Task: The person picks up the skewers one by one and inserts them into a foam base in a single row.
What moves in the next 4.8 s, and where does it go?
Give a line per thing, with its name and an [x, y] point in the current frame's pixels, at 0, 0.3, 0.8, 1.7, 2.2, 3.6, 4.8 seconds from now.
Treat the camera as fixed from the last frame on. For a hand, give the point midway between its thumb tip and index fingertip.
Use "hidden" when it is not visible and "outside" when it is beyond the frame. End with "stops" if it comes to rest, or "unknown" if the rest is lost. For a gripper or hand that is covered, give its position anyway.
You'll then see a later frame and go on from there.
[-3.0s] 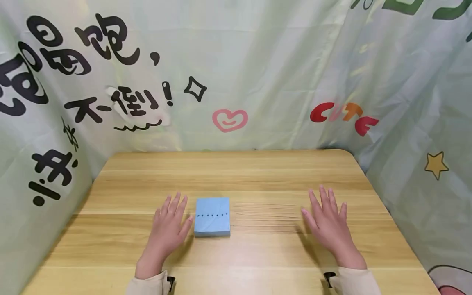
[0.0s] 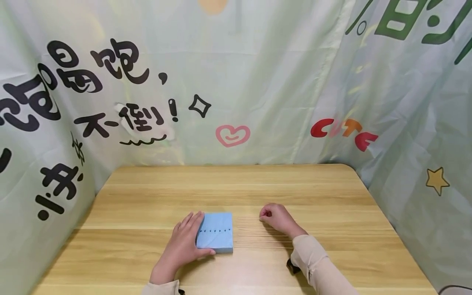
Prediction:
thin bamboo skewer: [265, 220] [265, 219] [265, 217] [263, 199] [263, 194] [231, 193] [199, 210]
right hand: [264, 220] [265, 220] [265, 218] [265, 202] [264, 195] [234, 197] [201, 210]

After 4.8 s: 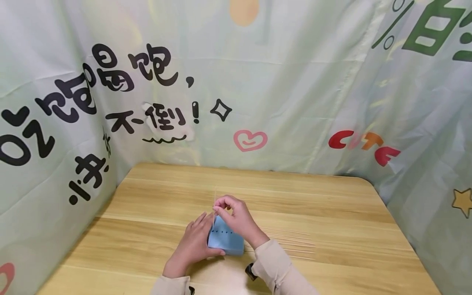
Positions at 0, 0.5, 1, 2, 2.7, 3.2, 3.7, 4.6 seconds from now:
right hand: [217, 209] [216, 216] [217, 217] [222, 215] [249, 214] [275, 217] [294, 221] [291, 228]

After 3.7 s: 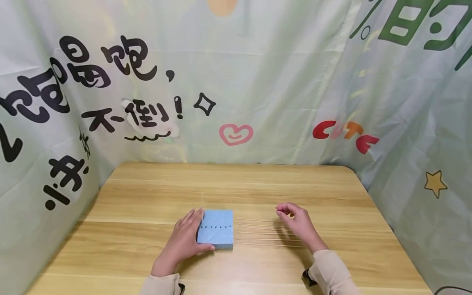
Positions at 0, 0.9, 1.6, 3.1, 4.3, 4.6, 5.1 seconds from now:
thin bamboo skewer: [266, 220] [266, 220] [267, 220] [282, 204] [262, 194] [246, 196] [219, 202]
right hand: [281, 212] [279, 219] [275, 224] [285, 206] [264, 199] [248, 201] [221, 207]

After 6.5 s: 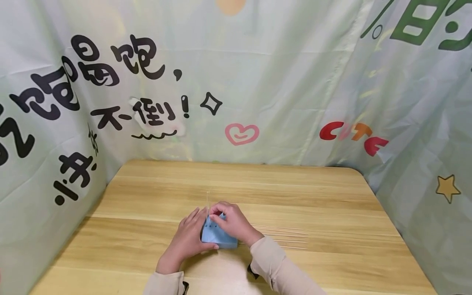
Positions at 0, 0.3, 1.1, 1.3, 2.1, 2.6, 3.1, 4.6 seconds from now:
right hand: [212, 219] [212, 222] [215, 220] [225, 217] [262, 212] [278, 212] [283, 219] [282, 229]

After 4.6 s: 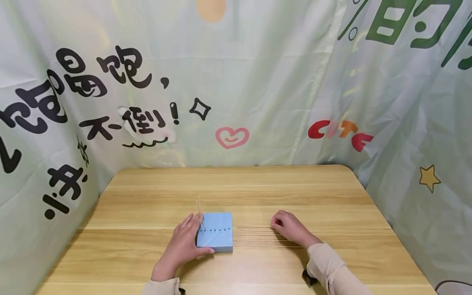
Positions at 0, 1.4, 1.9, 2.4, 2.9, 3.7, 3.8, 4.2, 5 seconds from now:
thin bamboo skewer: [270, 227] [264, 199] [248, 197] [232, 196] [212, 209] [208, 213] stops
right hand: [276, 227] [267, 202] [251, 199] [233, 201] [215, 213] [212, 218] [211, 220] [212, 223] [214, 223]

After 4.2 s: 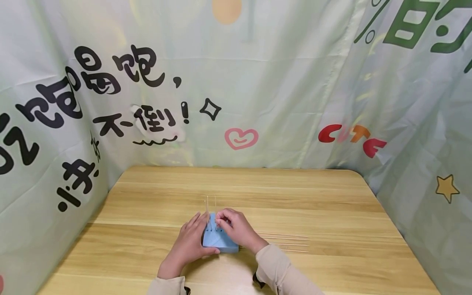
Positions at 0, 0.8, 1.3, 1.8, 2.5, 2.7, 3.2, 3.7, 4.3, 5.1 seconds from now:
thin bamboo skewer: [274, 237] [274, 237] [274, 237] [274, 237] [274, 237] [274, 237] [274, 237] [273, 236] [275, 230] [272, 210]
right hand: [219, 223] [221, 223] [240, 219] [267, 220] [274, 226] [274, 229] [274, 234] [275, 235] [276, 231] [273, 209]

